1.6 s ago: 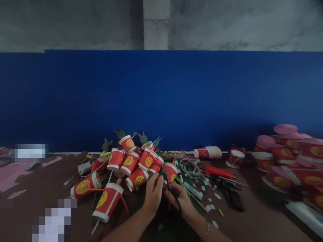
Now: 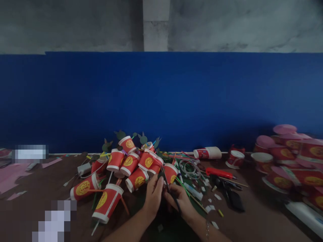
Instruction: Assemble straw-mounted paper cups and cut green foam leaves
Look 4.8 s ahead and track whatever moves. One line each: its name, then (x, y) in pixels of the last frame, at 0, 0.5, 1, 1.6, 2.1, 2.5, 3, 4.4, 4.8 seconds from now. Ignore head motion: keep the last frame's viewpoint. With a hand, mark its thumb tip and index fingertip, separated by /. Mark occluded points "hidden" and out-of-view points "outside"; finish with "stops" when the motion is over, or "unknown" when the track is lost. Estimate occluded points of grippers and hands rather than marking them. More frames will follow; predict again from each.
black-handled scissors: (168, 188) (168, 188) (168, 188) (168, 188) (168, 188) (170, 189) (171, 186) (177, 182) (175, 182)
large green foam sheet: (163, 222) (163, 222) (163, 222) (163, 222) (163, 222) (163, 222) (163, 222) (163, 221) (163, 211)
left hand: (163, 178)/(162, 186) (164, 177)/(162, 185) (163, 177)/(162, 185) (161, 175)/(160, 184) (162, 176)/(161, 184) (163, 176)/(160, 184) (164, 173)/(158, 182) (140, 227)/(141, 206) (161, 182)/(158, 179)
right hand: (161, 195)/(165, 197) (161, 194)/(166, 197) (162, 195)/(166, 196) (161, 195)/(166, 197) (162, 194)/(166, 196) (164, 193)/(167, 197) (166, 188)/(168, 193) (170, 182)/(171, 186) (169, 184)/(169, 188)

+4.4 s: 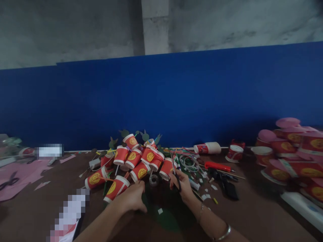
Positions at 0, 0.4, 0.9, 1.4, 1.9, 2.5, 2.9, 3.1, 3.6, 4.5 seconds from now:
black-handled scissors: (175, 173) (173, 174) (168, 177) stops
large green foam sheet: (164, 207) (162, 198) (164, 195) (164, 197) (164, 198) (163, 205) stops
left hand: (143, 211)/(144, 194) (161, 173)/(159, 171) (160, 169)/(160, 176) (163, 171)/(165, 176) (163, 171)/(166, 176) (163, 171)/(165, 176) (163, 170)/(165, 174) (163, 171)/(165, 175) (162, 170)/(164, 172) (164, 172)/(164, 180)
right hand: (169, 173)/(170, 177) (167, 175)/(168, 179) (164, 181)/(166, 183) stops

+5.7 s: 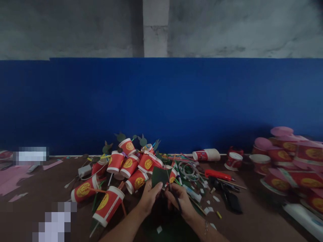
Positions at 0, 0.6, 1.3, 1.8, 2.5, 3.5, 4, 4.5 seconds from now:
left hand: (163, 182)/(160, 189) (167, 184)/(168, 190) (166, 182)/(166, 189) (164, 182)/(163, 185) (164, 180)/(164, 189) (165, 181)/(166, 182) stops
right hand: (163, 192)/(167, 196) (163, 193)/(167, 196) (162, 193)/(167, 196) (162, 193)/(167, 197) (162, 191)/(166, 193) (161, 194)/(163, 193) (162, 194)/(165, 194) (162, 192)/(166, 188)

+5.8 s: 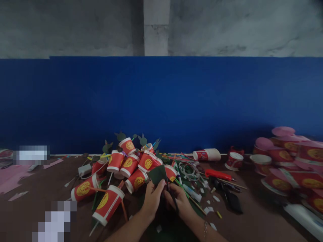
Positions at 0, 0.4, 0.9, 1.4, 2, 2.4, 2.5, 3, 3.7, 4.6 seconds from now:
left hand: (165, 181)/(165, 180) (165, 181)/(165, 181) (164, 181)/(165, 182) (162, 178)/(162, 183) (163, 180)/(162, 188) (162, 179)/(161, 185) (163, 180)/(164, 182) (166, 182)/(165, 185) (163, 180)/(161, 184) (164, 182)/(163, 183)

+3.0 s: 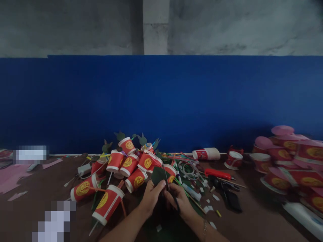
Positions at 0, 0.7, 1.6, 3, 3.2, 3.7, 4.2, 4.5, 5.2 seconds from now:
left hand: (166, 181)/(165, 185) (162, 179)/(161, 184) (163, 181)/(162, 183) (161, 180)/(161, 180) (161, 180)/(161, 180) (162, 180)/(158, 181) (164, 181)/(163, 183) (165, 182)/(160, 185) (161, 178)/(158, 184)
right hand: (162, 194)/(166, 196) (160, 194)/(165, 197) (160, 194)/(165, 197) (161, 195)/(163, 179) (161, 195)/(163, 180) stops

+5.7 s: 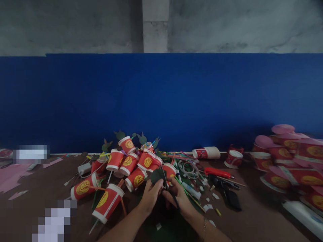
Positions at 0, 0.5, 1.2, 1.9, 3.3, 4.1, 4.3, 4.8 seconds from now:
left hand: (164, 179)/(160, 187) (164, 179)/(160, 188) (161, 179)/(156, 188) (161, 181)/(155, 187) (161, 179)/(157, 180) (160, 181)/(156, 182) (160, 181)/(156, 182) (159, 177)/(155, 176)

